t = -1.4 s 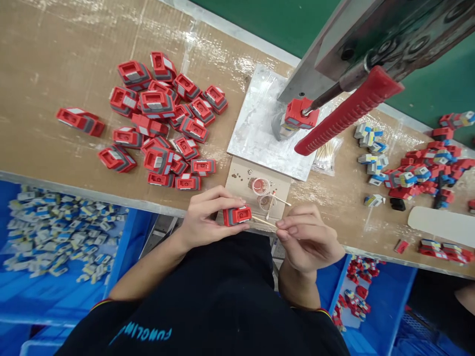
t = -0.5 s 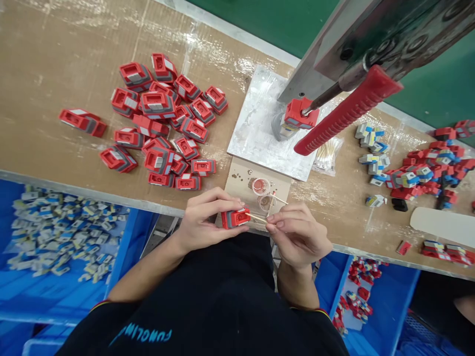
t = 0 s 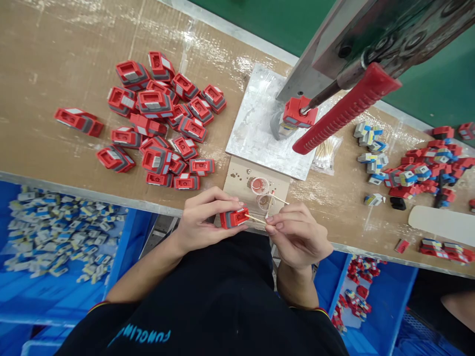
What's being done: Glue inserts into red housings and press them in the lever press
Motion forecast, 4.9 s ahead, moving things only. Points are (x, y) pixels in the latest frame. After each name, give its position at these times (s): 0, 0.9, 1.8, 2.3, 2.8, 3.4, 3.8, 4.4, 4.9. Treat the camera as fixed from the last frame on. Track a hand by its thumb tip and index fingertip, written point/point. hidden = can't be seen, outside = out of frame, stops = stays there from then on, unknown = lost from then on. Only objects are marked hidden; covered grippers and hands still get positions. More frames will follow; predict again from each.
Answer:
red toy housing with grey stripe: (234, 218) (234, 211) (236, 214) (238, 217) (237, 219) (233, 217) (217, 214) (212, 220) (249, 234)
white, blue and yellow insert: hidden hidden hidden hidden hidden hidden hidden (387, 172) (281, 260)
wooden cotton swab: (257, 221) (268, 204) (257, 220) (251, 224) (257, 223) (272, 207) hidden hidden hidden
left hand: (249, 223)/(247, 207) (246, 217)/(243, 203) (247, 220)/(245, 208) (250, 224)/(250, 209) (250, 228)/(250, 212) (244, 241)/(243, 208) (230, 232)/(223, 202) (202, 228)/(212, 191) (242, 242)/(254, 206)
right hand: (267, 221)/(270, 230) (274, 204)/(273, 213) (266, 220)/(269, 232) (260, 225)/(263, 235) (263, 222)/(270, 235) (277, 209)/(280, 216) (370, 201)/(374, 201) (367, 166)/(366, 160) (277, 258)/(291, 264)

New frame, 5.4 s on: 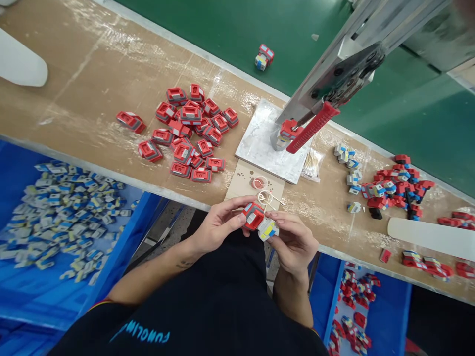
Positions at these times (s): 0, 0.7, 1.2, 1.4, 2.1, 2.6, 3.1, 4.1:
red toy housing with grey stripe: (252, 216) (247, 212) (260, 239) (260, 243) (210, 189) (196, 193) (192, 196) (193, 198)
white, blue and yellow insert: (268, 229) (254, 221) (260, 253) (260, 257) (201, 200) (184, 205) (181, 209) (184, 212)
assembled red housing with insert: (289, 131) (289, 131) (289, 131) (289, 131) (289, 131) (289, 131) (271, 119) (282, 160)
red-handled press lever: (312, 128) (312, 128) (312, 128) (312, 128) (312, 128) hidden outside outside
left hand: (249, 219)/(260, 201) (259, 235)/(258, 192) (259, 262)/(272, 229) (260, 267)/(274, 235) (201, 211)/(209, 181) (179, 214)/(189, 183) (185, 215)/(188, 184) (181, 220)/(189, 186)
right hand: (264, 233)/(274, 223) (256, 226)/(258, 214) (259, 275)/(264, 224) (258, 282)/(265, 230) (296, 169)/(300, 151) unknown

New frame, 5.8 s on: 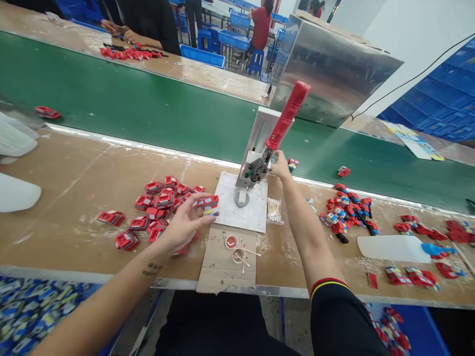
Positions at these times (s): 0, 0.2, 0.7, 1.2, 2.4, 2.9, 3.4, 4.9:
red toy housing with grey stripe: (208, 202) (220, 195) (245, 194) hidden (245, 194) (245, 195) hidden (244, 194)
white, blue and yellow insert: (211, 212) (222, 202) hidden hidden hidden hidden hidden hidden
red-handled press lever: (288, 116) (288, 116) (288, 136) (255, 211) (261, 209) (248, 214) (245, 200) (249, 197)
red toy housing with grey stripe: (47, 113) (47, 113) (47, 113) (47, 113) (47, 113) (47, 113) (47, 113) (130, 126)
left hand: (216, 216)/(209, 199) (229, 202)/(225, 191) (246, 200)/(244, 192) unknown
right hand: (265, 158)/(272, 151) (311, 134)/(310, 127) (267, 148)/(265, 115) (255, 228)/(237, 229) (259, 224)/(251, 236) (243, 248)/(241, 241) (215, 219)/(233, 221) (279, 274)/(275, 277)

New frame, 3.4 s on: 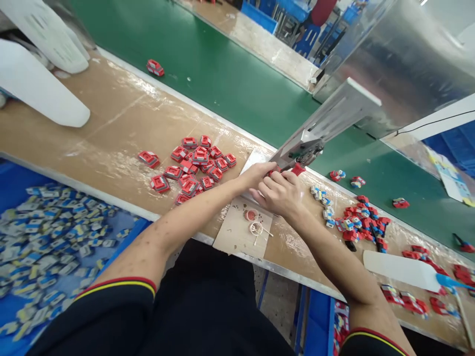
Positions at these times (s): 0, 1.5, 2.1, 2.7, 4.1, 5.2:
wooden cotton swab: hidden hidden (259, 233) (270, 232) (249, 247) (253, 251)
red toy housing with grey stripe: (155, 67) (184, 71) (239, 234) (241, 233) (246, 238) (246, 237)
left hand: (272, 179)/(275, 178) (204, 78)/(185, 72) (234, 246)/(230, 233) (240, 251)/(238, 235) (250, 262)/(247, 240) (244, 252)/(244, 241)
right hand: (251, 188)/(265, 196) (288, 257)/(283, 259) (263, 237)/(259, 239) (274, 236)/(277, 237) (259, 248)/(263, 251) (259, 251)/(263, 255)

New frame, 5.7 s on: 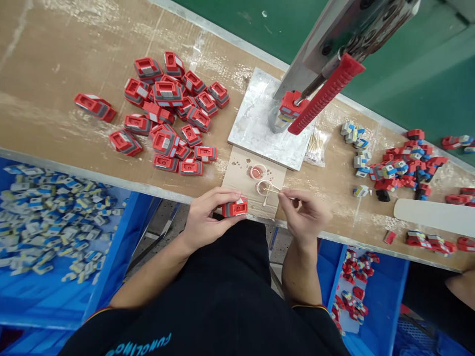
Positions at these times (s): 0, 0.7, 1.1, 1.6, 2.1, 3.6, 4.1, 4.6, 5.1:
wooden cotton swab: (273, 190) (275, 196) (254, 211) (266, 212) (257, 212) hidden hidden hidden hidden
red toy housing with grey stripe: (235, 208) (237, 208) (239, 212) (236, 210) (236, 212) (212, 205) (234, 205) (241, 213) (240, 218)
white, blue and yellow insert: (347, 129) (347, 129) (347, 129) (347, 129) (347, 129) (352, 127) (389, 185) (287, 245) (271, 241)
left hand: (247, 215)/(242, 201) (250, 219)/(245, 201) (253, 225)/(249, 203) (250, 221)/(245, 203) (249, 219)/(245, 204) (220, 214)/(215, 191) (246, 219)/(239, 191) (251, 233)/(239, 208) (251, 240)/(244, 212)
right hand: (280, 192)/(282, 196) (280, 198)/(283, 204) (264, 212)/(267, 219) (276, 212)/(282, 220) (264, 213)/(269, 221) (340, 130)/(341, 120) (351, 194)/(365, 170) (275, 256)/(283, 214) (252, 240)/(274, 219)

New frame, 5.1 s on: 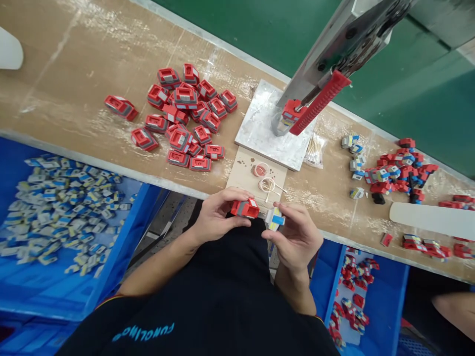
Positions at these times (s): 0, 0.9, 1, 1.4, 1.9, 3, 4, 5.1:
red toy housing with grey stripe: (293, 111) (293, 111) (293, 111) (293, 111) (293, 111) (293, 111) (344, 92) hidden
white, blue and yellow insert: (286, 121) (286, 121) (286, 121) (286, 121) (286, 121) (286, 121) (335, 99) hidden
red-handled press lever: (320, 104) (320, 104) (320, 104) (320, 104) (320, 104) hidden outside hidden
red toy housing with grey stripe: (245, 208) (247, 209) (248, 209) (248, 208) (247, 224) (162, 182) (266, 95) (292, 112)
white, blue and yellow insert: (275, 220) (262, 214) (260, 213) (259, 215) (250, 242) (160, 196) hidden hidden
left hand: (255, 228)/(249, 202) (252, 216)/(249, 212) (250, 215)/(249, 215) (248, 214)/(253, 210) (249, 256)/(250, 210) (161, 182)/(166, 171) (271, 109)/(275, 88) (290, 123)/(296, 109)
right hand: (256, 227)/(276, 206) (251, 218)/(263, 209) (247, 217)/(260, 209) (250, 220)/(258, 211) (244, 255)/(261, 205) unknown

